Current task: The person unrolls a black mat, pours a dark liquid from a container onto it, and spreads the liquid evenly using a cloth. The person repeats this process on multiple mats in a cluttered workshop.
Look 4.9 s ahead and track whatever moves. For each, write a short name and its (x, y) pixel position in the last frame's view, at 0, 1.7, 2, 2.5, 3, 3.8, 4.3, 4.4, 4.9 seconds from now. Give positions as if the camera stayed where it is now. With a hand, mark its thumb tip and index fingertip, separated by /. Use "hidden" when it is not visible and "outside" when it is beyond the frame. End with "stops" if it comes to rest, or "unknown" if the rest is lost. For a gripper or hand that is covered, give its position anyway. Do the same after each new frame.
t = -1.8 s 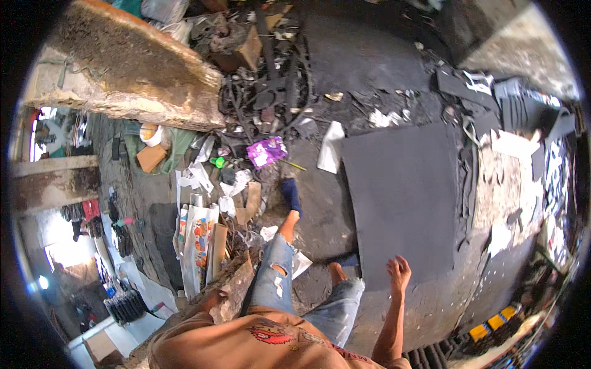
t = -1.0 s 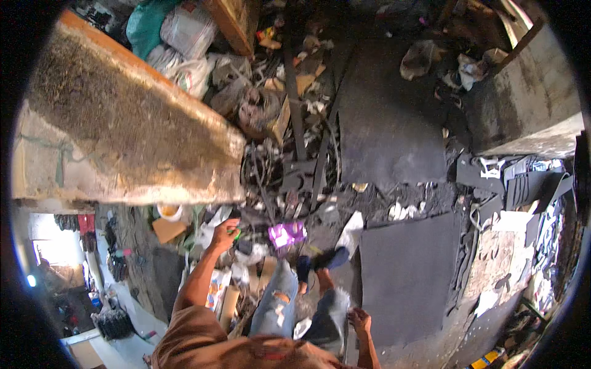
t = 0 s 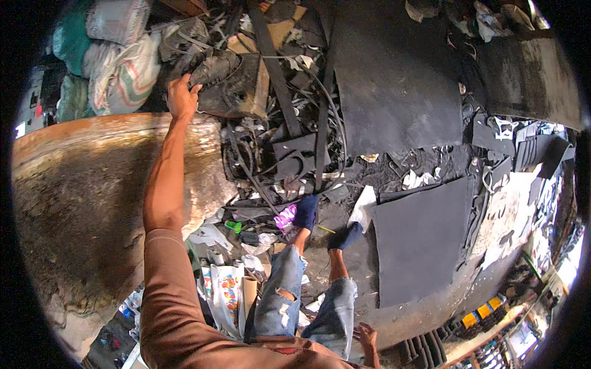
dirty grey bundled cloth: (209, 71) (466, 207) (448, 99) (429, 80) (440, 92) (415, 166) (409, 168) stops
cut-open oblong plastic tub: hidden outside outside outside outside (283, 123) (309, 138) (314, 135) (321, 122)
left hand: (197, 86)/(186, 74) (204, 44)/(205, 48) outside outside outside (268, 155)/(271, 158) (300, 162)/(298, 166) (302, 160)/(298, 162) (191, 79)/(175, 73)
right hand: (361, 327)/(359, 324) (489, 203)/(473, 196) (461, 104)/(456, 107) (445, 83)/(441, 91) (450, 100)/(449, 106) (410, 186)/(421, 181) (325, 161)/(338, 151) (322, 154)/(333, 147) (333, 138)/(340, 130)

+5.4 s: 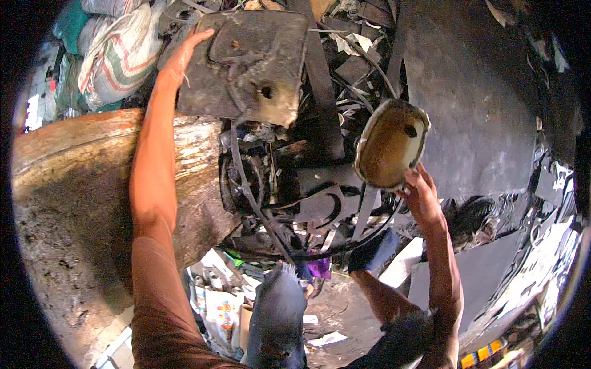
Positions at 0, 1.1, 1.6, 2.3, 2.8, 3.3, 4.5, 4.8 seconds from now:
cut-open oblong plastic tub: (392, 145) (415, 133) (444, 164) (458, 154) (449, 159) stops
large rusty square metal can: (244, 68) (278, 72) (252, 87) (261, 76) (278, 82) (300, 135) (459, 161) (457, 158)
left hand: (209, 32)/(208, 29) (212, 10)/(224, 7) (182, 41)/(192, 37) (193, 42)/(202, 39) (203, 35)/(211, 32) (203, 93)/(199, 70) (499, 146)/(491, 93) (501, 137)/(493, 96)
right hand: (410, 170)/(408, 159) (446, 157)/(433, 146) (364, 170)/(390, 155) (435, 177)/(441, 172) (307, 154)/(304, 140) (313, 174)/(316, 150) (436, 188)/(412, 159) (434, 186)/(413, 155)

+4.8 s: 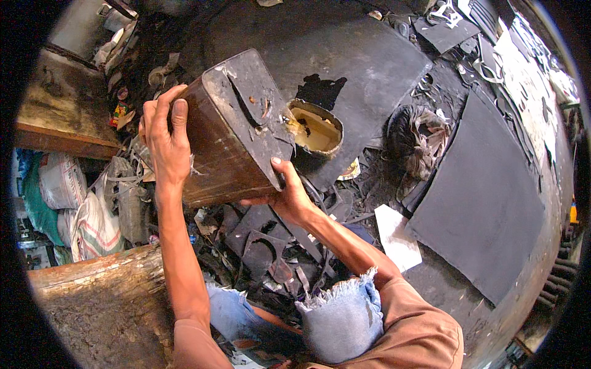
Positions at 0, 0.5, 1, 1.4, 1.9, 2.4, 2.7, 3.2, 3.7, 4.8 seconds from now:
left hand: (184, 100)/(182, 89) (190, 100)/(189, 87) (192, 98)/(200, 80) (191, 100)/(202, 79) (189, 102)/(201, 81) (188, 104)/(198, 83) (188, 104)/(198, 82) (192, 103)/(202, 81) stops
right hand: (276, 160)/(255, 159) (284, 155)/(257, 158) (289, 153)/(261, 154) stops

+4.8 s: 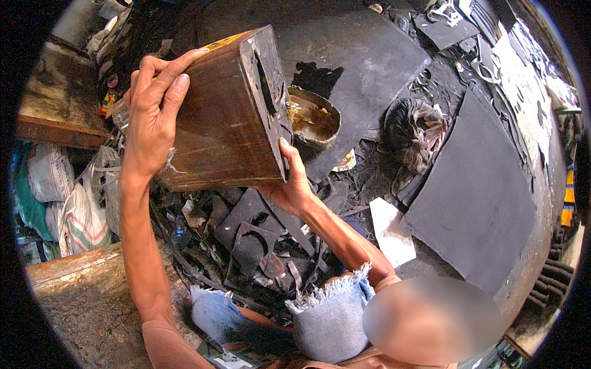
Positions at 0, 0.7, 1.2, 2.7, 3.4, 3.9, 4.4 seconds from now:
dirty grey bundled cloth: (415, 131) (415, 131) (415, 131) (415, 131) (414, 129) (487, 221) (458, 336)
large rusty square metal can: (224, 113) (225, 111) (223, 111) (182, 149) (177, 154) stops
left hand: (184, 77)/(199, 55) (184, 75)/(199, 52) (186, 75)/(202, 52) (141, 184)/(147, 174) (298, 197)/(300, 193) (319, 147)/(322, 152) (321, 160)/(316, 159)
right hand: (287, 140)/(250, 142) (287, 140)/(249, 142) (287, 140)/(250, 141) (361, 123)/(361, 122) (412, 157)/(417, 140) (507, 236)/(503, 233) (472, 336)/(466, 337)

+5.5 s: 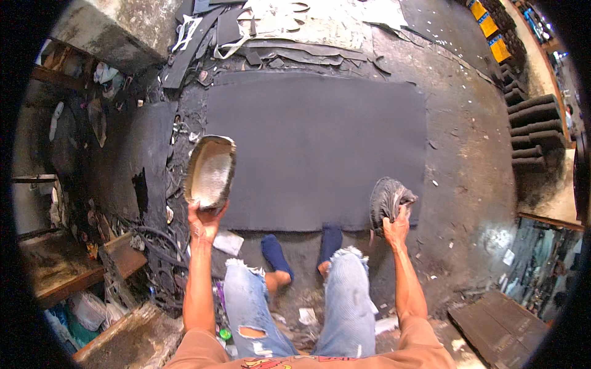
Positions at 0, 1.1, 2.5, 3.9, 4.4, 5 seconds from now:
dirty grey bundled cloth: (390, 203) (380, 193) (382, 192) (285, 82) (257, 134) (354, 103)
cut-open oblong plastic tub: (210, 173) (209, 185) (276, 136) (183, 162) (166, 182) (173, 180)
left hand: (197, 202)/(204, 189) (202, 208)/(204, 191) (262, 146)/(255, 138) (172, 184)/(177, 178) (162, 198)/(164, 194) (167, 198)/(172, 197)
right hand: (389, 218)/(399, 207) (280, 209)/(269, 200) (363, 203)/(380, 197) (259, 93)/(272, 91) (251, 156)/(253, 151) (338, 107)/(351, 109)

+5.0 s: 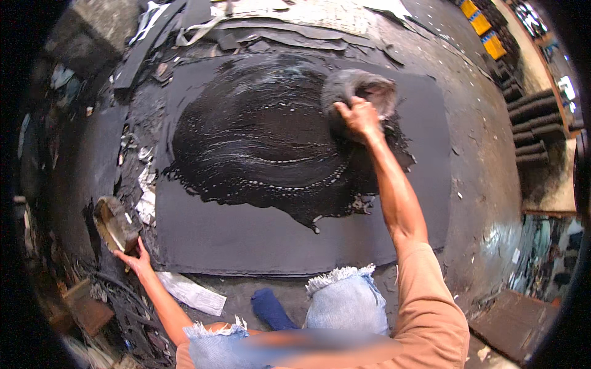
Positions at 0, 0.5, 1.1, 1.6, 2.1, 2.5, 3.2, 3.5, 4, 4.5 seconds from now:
dirty grey bundled cloth: (358, 100) (407, 100) (412, 115) (403, 91) (436, 92) (272, 59) (259, 102) (184, 59) (166, 109) (333, 114)
left hand: (114, 248)/(122, 244) (109, 255)/(127, 251) (104, 264)/(118, 269) (175, 262)/(155, 242) (186, 255)/(165, 235) (199, 259)/(166, 242) (201, 262)/(170, 244) (204, 251)/(174, 232) (199, 256)/(170, 240) (202, 257)/(170, 238)
right hand: (337, 105)/(353, 108) (389, 89)/(398, 95) (401, 123)/(406, 123) (391, 96)/(397, 95) (421, 80)/(429, 89) (245, 75)/(259, 75) (230, 109)/(247, 108) (167, 83)/(179, 75) (166, 143)/(175, 131) (310, 117)/(328, 124)

